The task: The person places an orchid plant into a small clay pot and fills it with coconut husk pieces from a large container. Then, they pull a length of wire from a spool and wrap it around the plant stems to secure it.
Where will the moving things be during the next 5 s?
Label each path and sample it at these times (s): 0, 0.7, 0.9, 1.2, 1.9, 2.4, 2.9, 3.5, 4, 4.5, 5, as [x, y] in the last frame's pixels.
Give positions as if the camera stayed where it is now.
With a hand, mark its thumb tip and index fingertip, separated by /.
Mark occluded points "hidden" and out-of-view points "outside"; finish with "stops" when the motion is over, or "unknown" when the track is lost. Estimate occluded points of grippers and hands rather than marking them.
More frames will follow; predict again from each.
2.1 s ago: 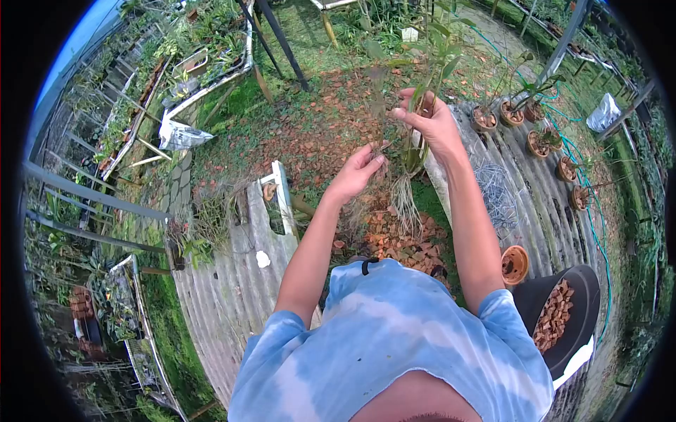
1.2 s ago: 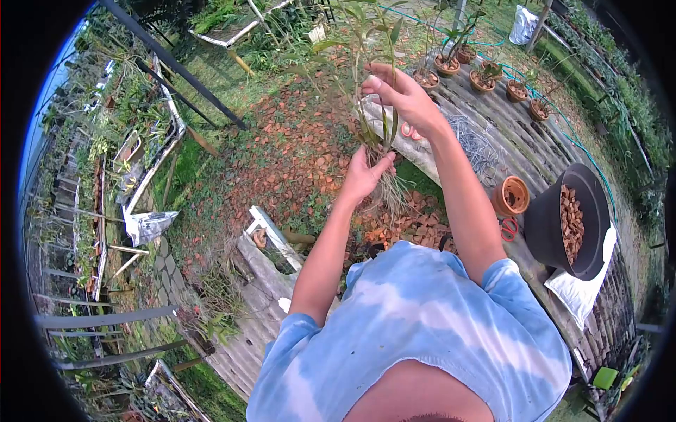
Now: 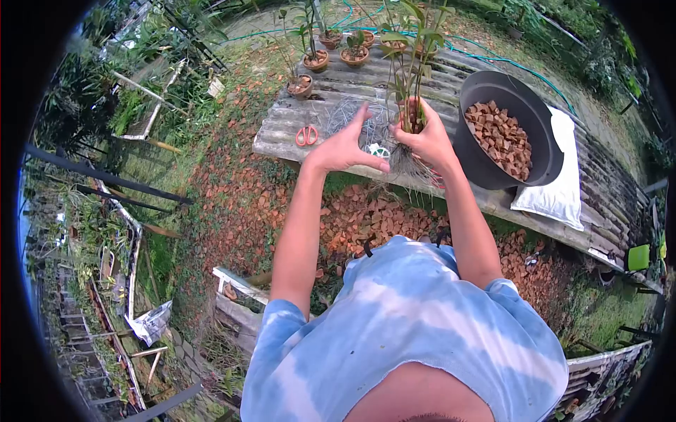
orchid plant with green stems and long roots: [410, 93] [397, 69] [392, 55] [364, 51] [342, 47] [366, 51] [376, 88] [335, 67] [342, 59] [348, 55] [328, 65]
left hand: [385, 170]/[363, 102] [414, 58]/[412, 57] [403, 43]/[405, 41] [375, 45]/[376, 44] [351, 30]/[355, 28] [383, 38]/[385, 36] [404, 70]/[404, 68] [341, 53]/[344, 51] [355, 50]/[359, 49] [356, 37]/[360, 36] [337, 51]/[341, 48]
right hand: [393, 130]/[401, 103] [424, 132]/[447, 94] [413, 144]/[461, 102] [399, 133]/[463, 97] [388, 117]/[388, 114] [435, 95]/[431, 98] [434, 99]/[428, 100] [407, 108]/[410, 106] [406, 111]/[400, 101] [393, 87]/[379, 90] [383, 106]/[378, 113]

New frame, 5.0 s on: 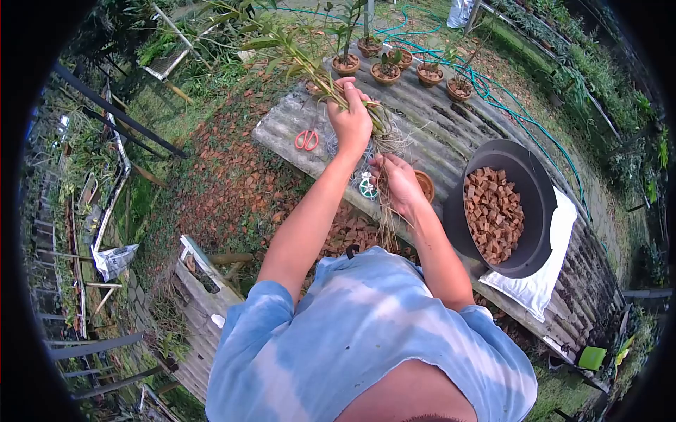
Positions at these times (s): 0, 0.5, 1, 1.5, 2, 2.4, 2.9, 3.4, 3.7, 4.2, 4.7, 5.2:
orchid plant with green stems and long roots: [336, 93] [344, 101] [348, 110] [354, 106] [360, 110] [379, 122] [407, 140] [394, 148] [398, 151] [407, 158] [410, 165] [422, 162]
left hand: [349, 83]/[355, 79] [359, 97]/[365, 96] [356, 98]/[362, 94] [361, 93]/[368, 89] [369, 97]/[377, 94] [397, 112]/[400, 112] [431, 158]/[426, 156] [418, 162]/[412, 159] [415, 171]/[410, 167] [418, 176]/[414, 173] [422, 186]/[419, 177] [421, 199]/[421, 180]
right hand: [379, 154]/[372, 158] [378, 175]/[389, 165] [419, 135]/[402, 148] [427, 150]/[392, 156] [431, 160]/[404, 153] [417, 163]/[410, 161] [424, 179]/[424, 179] [410, 180]/[423, 176] [406, 187]/[416, 182] [426, 200]/[436, 194] [422, 201]/[429, 192] [422, 194]/[421, 188]

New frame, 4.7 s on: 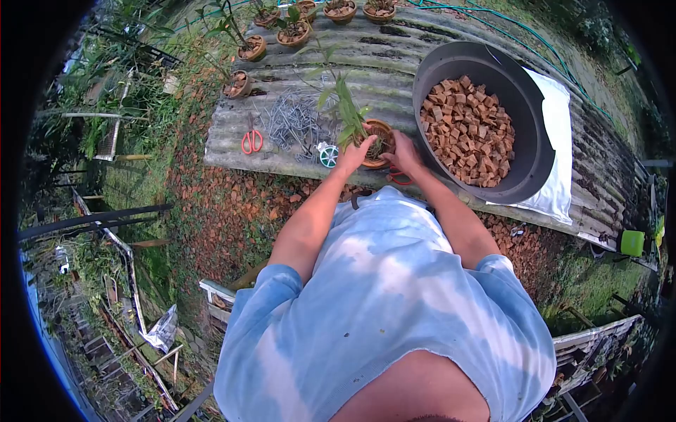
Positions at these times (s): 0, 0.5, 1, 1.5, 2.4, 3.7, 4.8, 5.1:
orchid plant with green stems and long roots: [353, 120] [365, 111] [360, 109] [354, 112] [345, 129] [352, 120] stops
handful of brown coconut husk pieces: hidden hidden hidden hidden hidden [425, 132] [439, 128] [451, 113]
left hand: [374, 138]/[367, 129] [381, 152]/[372, 130] [375, 147]/[365, 128] [373, 143]/[365, 127] [373, 146]/[359, 132] [380, 138]/[365, 136] [378, 145]/[360, 127] [377, 145]/[359, 126]
right hand: [384, 151]/[389, 138] [381, 143]/[378, 136] [387, 143]/[390, 131] [385, 161]/[388, 153] [382, 151]/[385, 147] [424, 138]/[426, 117] [435, 132]/[434, 121] [439, 115]/[441, 104]

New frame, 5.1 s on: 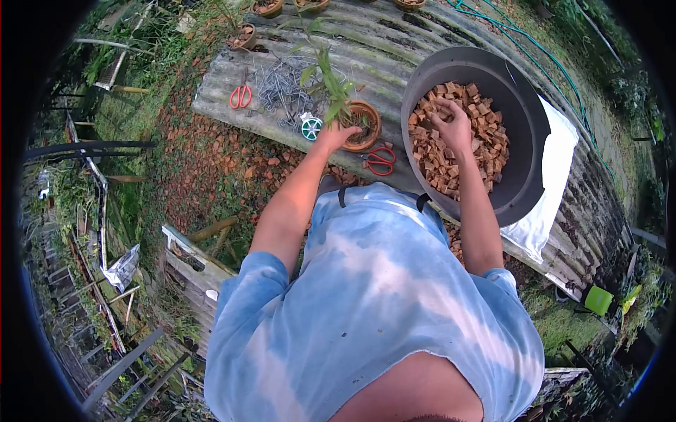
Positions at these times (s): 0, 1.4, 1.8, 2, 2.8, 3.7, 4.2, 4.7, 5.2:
orchid plant with green stems and long roots: [337, 97] [331, 103] [330, 101] [324, 105] [332, 103] [334, 103] [334, 105] [330, 105] [348, 92]
handful of brown coconut husk pieces: [445, 116] [358, 116] [358, 115] [354, 113] hidden hidden hidden [355, 112] [372, 116]
left hand: [359, 129]/[346, 105] [360, 134]/[347, 113] [356, 131]/[345, 112] [354, 133]/[342, 112] [353, 132]/[344, 114] [354, 127]/[349, 113] [352, 130]/[347, 116] stops
right hand: [431, 114]/[437, 104] [364, 118]/[350, 113] [363, 117]/[352, 110] [357, 108]/[353, 102] [354, 107]/[356, 104] [353, 115]/[355, 112] [353, 117]/[356, 115] [359, 107]/[356, 104] [365, 113]/[382, 106]

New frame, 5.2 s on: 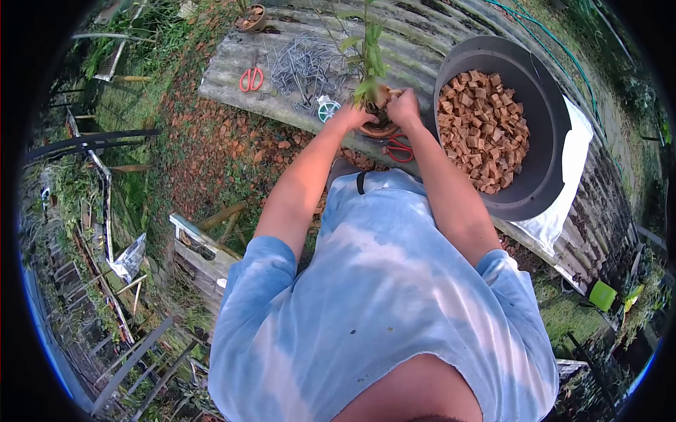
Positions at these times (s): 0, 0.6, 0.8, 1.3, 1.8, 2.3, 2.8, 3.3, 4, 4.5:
orchid plant with green stems and long roots: [371, 76] [380, 72] [387, 73] [381, 72] [379, 71] [378, 72] [362, 76] [356, 74] [354, 74] [367, 70]
handful of brown coconut husk pieces: [392, 100] [380, 121] stops
right hand: [388, 98]/[406, 91] [378, 131]/[380, 120] [381, 125]/[379, 116] [384, 127]/[393, 113] [384, 131]/[388, 123] [410, 125]/[410, 129] [442, 119]/[456, 97] [455, 94]/[456, 77] [442, 98]/[448, 87] [449, 87]/[459, 91]

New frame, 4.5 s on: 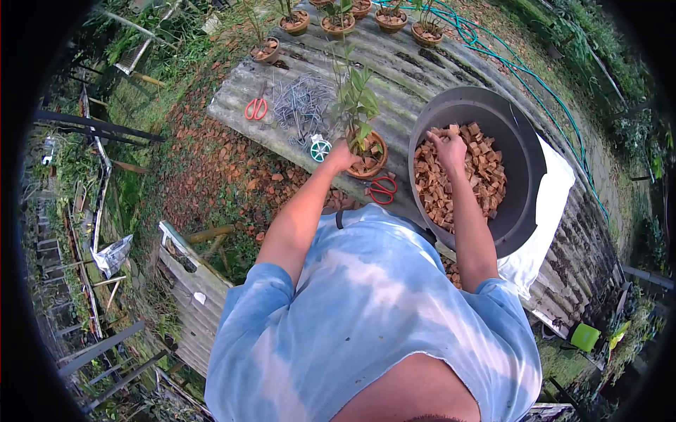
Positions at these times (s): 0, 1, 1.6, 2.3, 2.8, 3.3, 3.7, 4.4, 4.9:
handful of brown coconut husk pieces: [444, 135] [368, 158] stops
right hand: [429, 135]/[439, 138] [358, 168]/[369, 157] [368, 169]/[379, 147] [373, 161]/[380, 152] [364, 165]/[367, 157] [359, 171]/[360, 161] [400, 154]/[389, 157] [374, 168]/[380, 159] [388, 152]/[392, 148]

